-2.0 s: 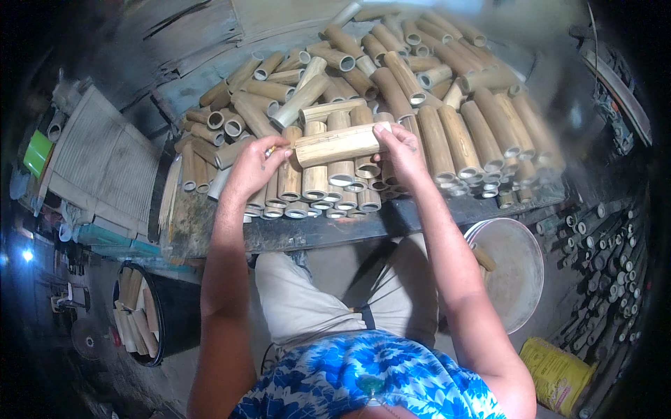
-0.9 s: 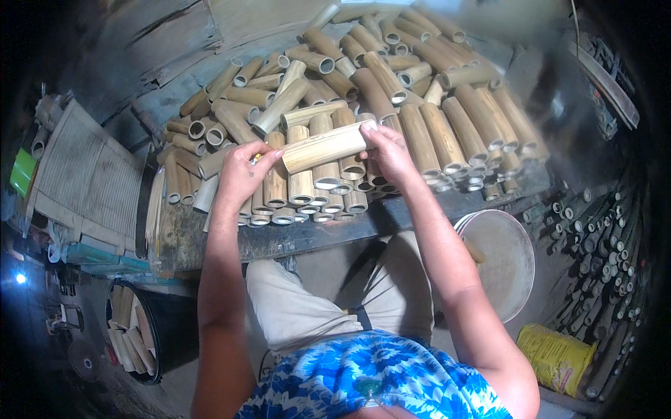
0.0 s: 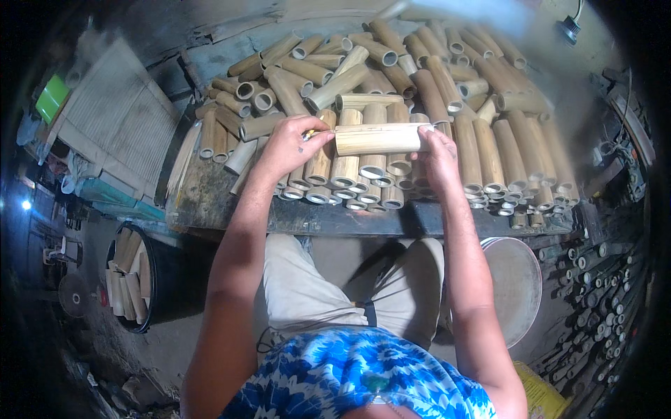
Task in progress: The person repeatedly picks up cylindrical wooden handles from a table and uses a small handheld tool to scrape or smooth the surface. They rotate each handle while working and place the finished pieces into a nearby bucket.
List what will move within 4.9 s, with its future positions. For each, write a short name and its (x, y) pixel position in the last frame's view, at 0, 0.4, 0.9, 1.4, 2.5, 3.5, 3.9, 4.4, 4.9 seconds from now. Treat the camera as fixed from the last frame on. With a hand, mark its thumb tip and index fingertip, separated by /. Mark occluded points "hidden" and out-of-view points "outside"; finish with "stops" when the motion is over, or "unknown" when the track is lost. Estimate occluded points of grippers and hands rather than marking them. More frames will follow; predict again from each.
pale bamboo tube: (382, 138) (381, 139) (382, 139) (381, 139) (391, 141) (504, 246) (494, 289) hidden hidden
short yellow pencil: (312, 133) (316, 119) (343, 125) (346, 120) (393, 124) (256, 234) hidden hidden hidden
thin bamboo measuring strip: (377, 128) (375, 128) (362, 131) (361, 130) (345, 135) (127, 144) (58, 329) (57, 325) hidden
left hand: (330, 135)/(324, 130) (333, 125)/(334, 114) (349, 130)/(353, 130) (355, 124)/(359, 124) (399, 130)/(401, 128) (215, 219)/(220, 231) (120, 374)/(118, 385) (96, 327)/(105, 370) (76, 311)/(84, 345)
right hand: (423, 128)/(413, 131) (424, 128)/(414, 132) (423, 129)/(413, 131) (421, 130)/(411, 132) (420, 129)/(407, 132) (537, 257)/(528, 243) (519, 307)/(514, 306) (489, 175)/(486, 172) (328, 104)/(324, 102)

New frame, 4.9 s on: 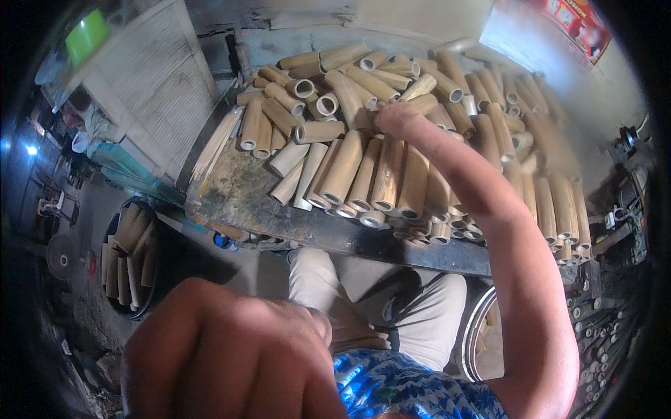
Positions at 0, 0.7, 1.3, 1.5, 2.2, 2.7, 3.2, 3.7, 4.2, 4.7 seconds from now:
greenish-tan bamboo tube: (413, 108) (464, 121) (450, 175) stops
short yellow pencil: hidden (334, 204) (384, 156) (392, 157) (390, 158) (394, 159) (414, 142) (428, 156) (428, 154) (433, 156)
left hand: (147, 417)/outside (348, 218)/(351, 203) (404, 162)/(396, 158) (413, 165)/(402, 160) (412, 166)/(403, 161) (413, 166)/(405, 158) (426, 152)/(426, 144) (433, 162)/(435, 160) (434, 161)/(433, 160) (439, 163)/(439, 162)
right hand: (391, 126)/(386, 122) (509, 112)/(508, 120) (481, 180)/(475, 174) (483, 177)/(473, 174) (486, 176)/(472, 174) (487, 177)/(474, 175) stops

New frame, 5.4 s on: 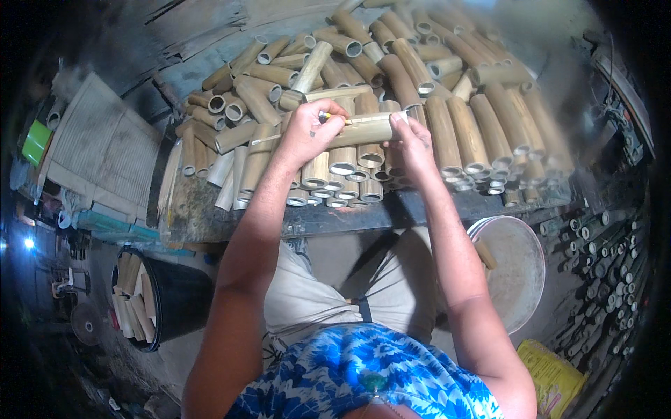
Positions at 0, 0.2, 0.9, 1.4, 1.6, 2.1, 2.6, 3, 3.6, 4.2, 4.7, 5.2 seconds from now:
short yellow pencil: (332, 116) (334, 116) (342, 116) (345, 114) (351, 116) (355, 114) (363, 116) (287, 117) (285, 133) (287, 142) (285, 143) (289, 139)
thin bamboo measuring strip: (333, 124) (335, 124) (333, 123) (333, 123) (333, 124) (332, 124) (332, 124) (339, 121) (333, 72) (353, 125) stops
left hand: (340, 120)/(345, 118) (341, 122)/(345, 120) (348, 119)/(353, 117) (353, 119)/(358, 118) (358, 119)/(362, 117) (362, 118)/(366, 118) (371, 119)/(372, 117) (310, 115)/(309, 108) (302, 129)/(303, 126) (310, 140)/(298, 142) (306, 142)/(295, 143) (307, 139)/(299, 134)

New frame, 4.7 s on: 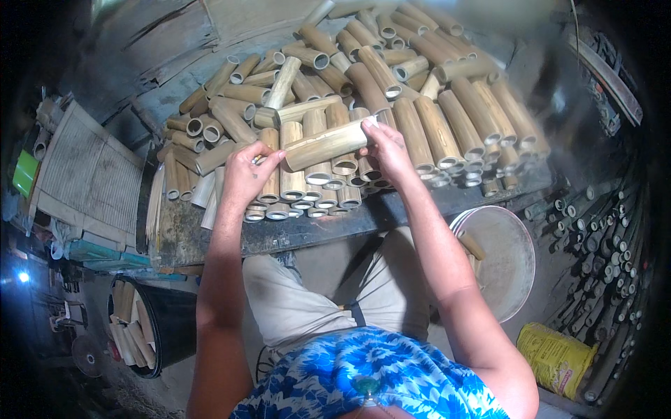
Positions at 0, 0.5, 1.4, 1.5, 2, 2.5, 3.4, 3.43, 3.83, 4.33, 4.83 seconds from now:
short yellow pencil: (261, 159) (264, 155) (300, 135) (302, 135) (305, 130) (328, 129) (264, 150) (263, 149) (258, 152) stops
thin bamboo measuring strip: (324, 134) (324, 133) (313, 137) (313, 136) (309, 135) (303, 140) (303, 81) (301, 77) (325, 124) (323, 131) (322, 132)
left hand: (281, 157)/(271, 158) (282, 154)/(273, 150) (308, 137)/(311, 134) (306, 139)/(309, 135) (315, 134)/(318, 132) (333, 133)/(336, 131) (280, 143)/(282, 143) (279, 141)/(281, 141) (278, 148)/(273, 149) stops

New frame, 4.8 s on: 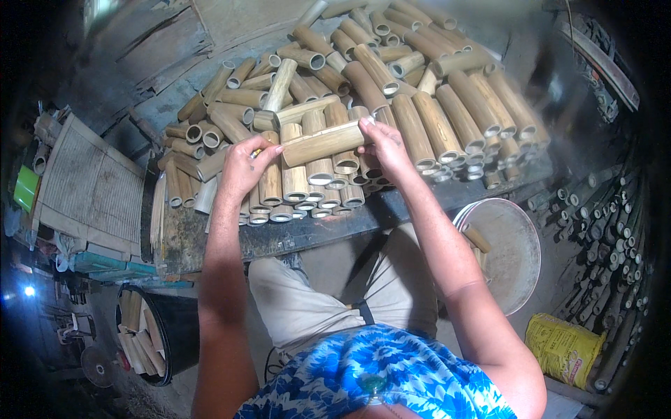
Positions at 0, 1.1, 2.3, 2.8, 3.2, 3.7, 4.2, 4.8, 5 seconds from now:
greenish-tan bamboo tube: (326, 144) (326, 142) (326, 144) (338, 141) (336, 142) (329, 146) (494, 255) (477, 287) hidden
short yellow pencil: (258, 152) (263, 152) (285, 129) (335, 123) (336, 123) (264, 165) (223, 226) (218, 240) (217, 243)
thin bamboo measuring strip: (322, 132) (321, 133) (311, 135) (292, 144) (292, 143) (320, 130) (258, 164) (244, 173) (247, 177)
left hand: (280, 150)/(272, 149) (278, 150)/(274, 141) (292, 129)/(298, 128) (341, 126)/(344, 124) (343, 128)/(346, 126) (277, 161)/(274, 154) (234, 217)/(231, 210) (228, 231)/(224, 225) (225, 237)/(221, 230)
right hand: (363, 121)/(354, 128) (367, 119)/(357, 129) (365, 120)/(356, 131) (364, 121)/(355, 133) (363, 122)/(355, 134) (372, 125)/(363, 127) (523, 266)/(520, 269) (483, 128)/(498, 124) (481, 123)/(498, 120)

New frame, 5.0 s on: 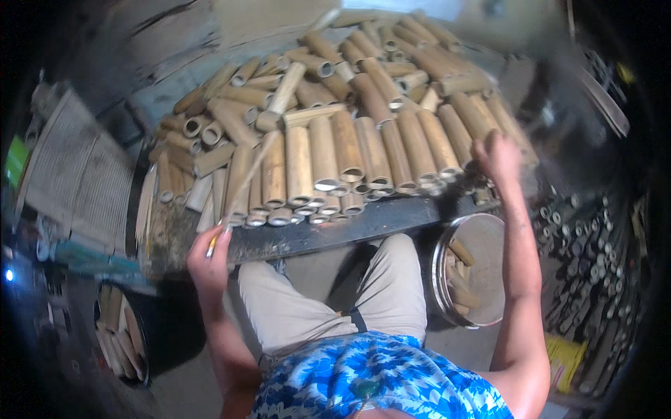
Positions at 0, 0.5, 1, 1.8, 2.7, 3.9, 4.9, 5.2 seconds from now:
brown bamboo tube: (475, 123) (388, 120) (320, 153) stops
short yellow pencil: (214, 242) (219, 212) (247, 182) (249, 171) (254, 169) (278, 150) (287, 145) (287, 148)
thin bamboo measuring strip: (251, 176) (271, 140) (309, 140) (316, 146) (312, 147) (301, 150) stops
left hand: (223, 236)/(219, 229) (234, 206)/(231, 196) (263, 177)/(261, 173) (270, 169)/(263, 167) (270, 169)/(265, 162) (288, 155)/(290, 151) (295, 151)/(298, 147) (295, 149)/(298, 148)
right hand: (478, 143)/(493, 141) (435, 90)/(434, 93) (349, 137)/(345, 138) (350, 135)/(343, 143) (353, 132)/(346, 140) stops

